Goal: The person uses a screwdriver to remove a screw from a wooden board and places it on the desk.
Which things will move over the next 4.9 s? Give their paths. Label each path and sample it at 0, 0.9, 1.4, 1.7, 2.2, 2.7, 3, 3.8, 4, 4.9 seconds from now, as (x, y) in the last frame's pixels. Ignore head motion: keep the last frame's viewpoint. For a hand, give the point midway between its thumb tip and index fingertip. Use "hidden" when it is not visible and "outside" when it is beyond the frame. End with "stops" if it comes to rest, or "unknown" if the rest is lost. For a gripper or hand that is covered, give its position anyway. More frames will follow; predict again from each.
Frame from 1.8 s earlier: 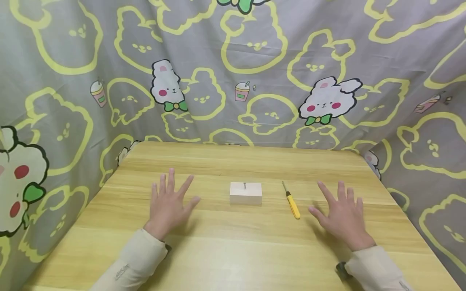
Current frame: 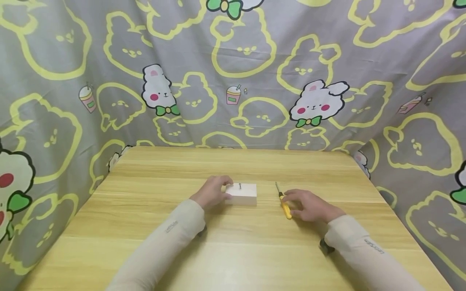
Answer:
yellow-handled screwdriver: (285, 205) (280, 199) (283, 180) (280, 172) (271, 166) (261, 159) (254, 158) (248, 160) (245, 160) (243, 158)
small dark metal screw: (240, 186) (248, 180) (248, 180) (244, 180) stops
pale wooden block: (241, 194) (249, 188) (249, 187) (246, 187) stops
left hand: (233, 192) (241, 185) (241, 186) (238, 186) stops
right hand: (287, 209) (280, 204) (282, 181) (281, 172) (273, 161) (264, 153) (257, 151) (249, 150) (244, 152) (240, 149)

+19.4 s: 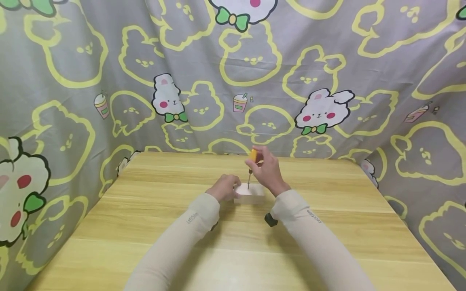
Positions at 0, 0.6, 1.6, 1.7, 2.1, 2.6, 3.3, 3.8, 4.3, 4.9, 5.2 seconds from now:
yellow-handled screwdriver: (252, 162) (252, 163) (253, 162) (252, 162) (254, 162) (255, 161) (257, 164) (261, 162) (266, 161) (271, 164) (273, 167)
right hand: (251, 154) (250, 155) (251, 155) (251, 155) (253, 154) (252, 154) (255, 158) (259, 157) (265, 157) (269, 163) (271, 166)

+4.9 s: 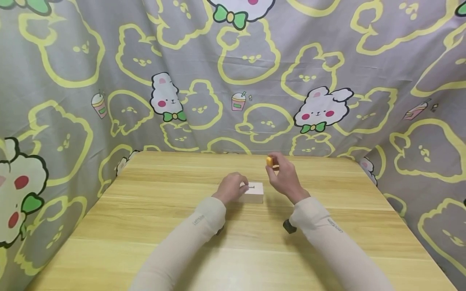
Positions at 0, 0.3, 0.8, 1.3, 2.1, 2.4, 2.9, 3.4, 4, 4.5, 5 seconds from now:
yellow-handled screwdriver: (269, 163) (272, 166) (273, 167) (274, 169) (277, 170) (279, 173) (282, 181) (281, 187) (280, 191) stops
small dark metal screw: (251, 188) (251, 188) (251, 187) (244, 182) (229, 180) (221, 183) (216, 185) hidden hidden hidden hidden
left hand: (248, 188) (249, 189) (247, 187) (242, 182) (226, 180) (221, 184) (213, 189) (210, 194) (214, 193) (214, 198) (219, 199)
right hand: (268, 162) (270, 165) (272, 167) (273, 169) (276, 171) (278, 174) (282, 181) (282, 188) (279, 194) (279, 197) (277, 203)

